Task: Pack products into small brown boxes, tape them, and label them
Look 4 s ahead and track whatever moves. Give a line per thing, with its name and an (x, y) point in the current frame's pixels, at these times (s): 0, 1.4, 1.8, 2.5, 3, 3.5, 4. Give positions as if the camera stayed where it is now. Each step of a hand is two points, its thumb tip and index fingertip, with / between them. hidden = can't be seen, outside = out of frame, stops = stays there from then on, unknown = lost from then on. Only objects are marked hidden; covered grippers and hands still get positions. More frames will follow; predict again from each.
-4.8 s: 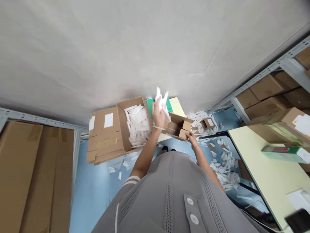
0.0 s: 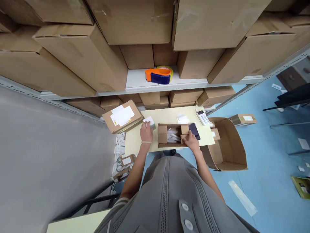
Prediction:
green and white product carton: (149, 123) (170, 135) (171, 137) (170, 135) (168, 135) stops
left hand: (151, 129)/(150, 122) (169, 138)/(164, 126) (171, 138)/(165, 128) (174, 140)/(171, 128) (167, 139)/(172, 128) (182, 138)/(184, 137) (181, 141)/(182, 135)

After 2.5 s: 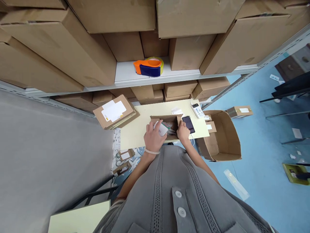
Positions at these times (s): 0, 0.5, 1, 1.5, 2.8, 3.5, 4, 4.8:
left hand: (165, 133)/(162, 121) (158, 133)/(163, 122) (174, 132)/(177, 131) (174, 134)/(176, 128) (154, 135)/(153, 128) (151, 130)/(144, 118) (152, 130)/(149, 120) (163, 131)/(166, 122)
right hand: (180, 126)/(181, 123) (180, 127)/(181, 124) (181, 127)/(181, 124) (181, 127)/(181, 125) (179, 134)/(179, 130) (178, 127)/(180, 115) (180, 135)/(178, 127) (164, 98)/(162, 92)

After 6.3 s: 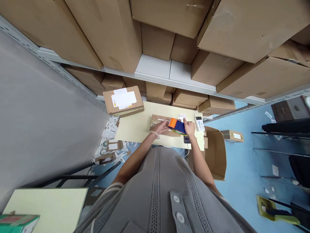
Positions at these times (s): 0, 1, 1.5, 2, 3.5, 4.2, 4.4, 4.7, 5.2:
small brown cardboard box: (165, 126) (165, 126) (165, 126) (165, 126) (164, 126) (158, 127) stops
orange and blue tape dispenser: (178, 127) (166, 124) (166, 124) (165, 124) (188, 128) (183, 132) (181, 133) (179, 134) (177, 135)
left hand: (167, 120)/(169, 122) (147, 120)/(144, 121) (151, 120)/(151, 122) (150, 118)/(151, 116) (155, 133)/(149, 124) (151, 118)/(147, 116) (160, 130)/(161, 118) (165, 139)/(176, 126) (162, 141)/(174, 128)
right hand: (184, 118)/(184, 128) (170, 114)/(173, 123) (170, 115)/(173, 123) (170, 116)/(172, 124) (190, 121)/(192, 126) unknown

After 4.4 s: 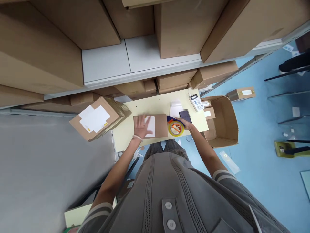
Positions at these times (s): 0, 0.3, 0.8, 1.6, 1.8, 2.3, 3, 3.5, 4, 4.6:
small brown cardboard box: (151, 126) (152, 126) (152, 127) (157, 124) (158, 125) (158, 125) (157, 125) (156, 125) (156, 125) (154, 128)
orange and blue tape dispenser: (177, 124) (175, 127) (174, 127) (186, 147) (181, 145) (181, 138) (178, 145) (180, 141) (171, 146) (182, 120)
left hand: (153, 131)/(149, 118) (162, 138)/(168, 119) (159, 140)/(168, 122) (168, 135)/(168, 116) (172, 132)/(169, 113) (172, 132)/(170, 113) (172, 133)/(170, 113) (173, 133)/(170, 113) (172, 134)/(170, 113) (162, 130)/(152, 116)

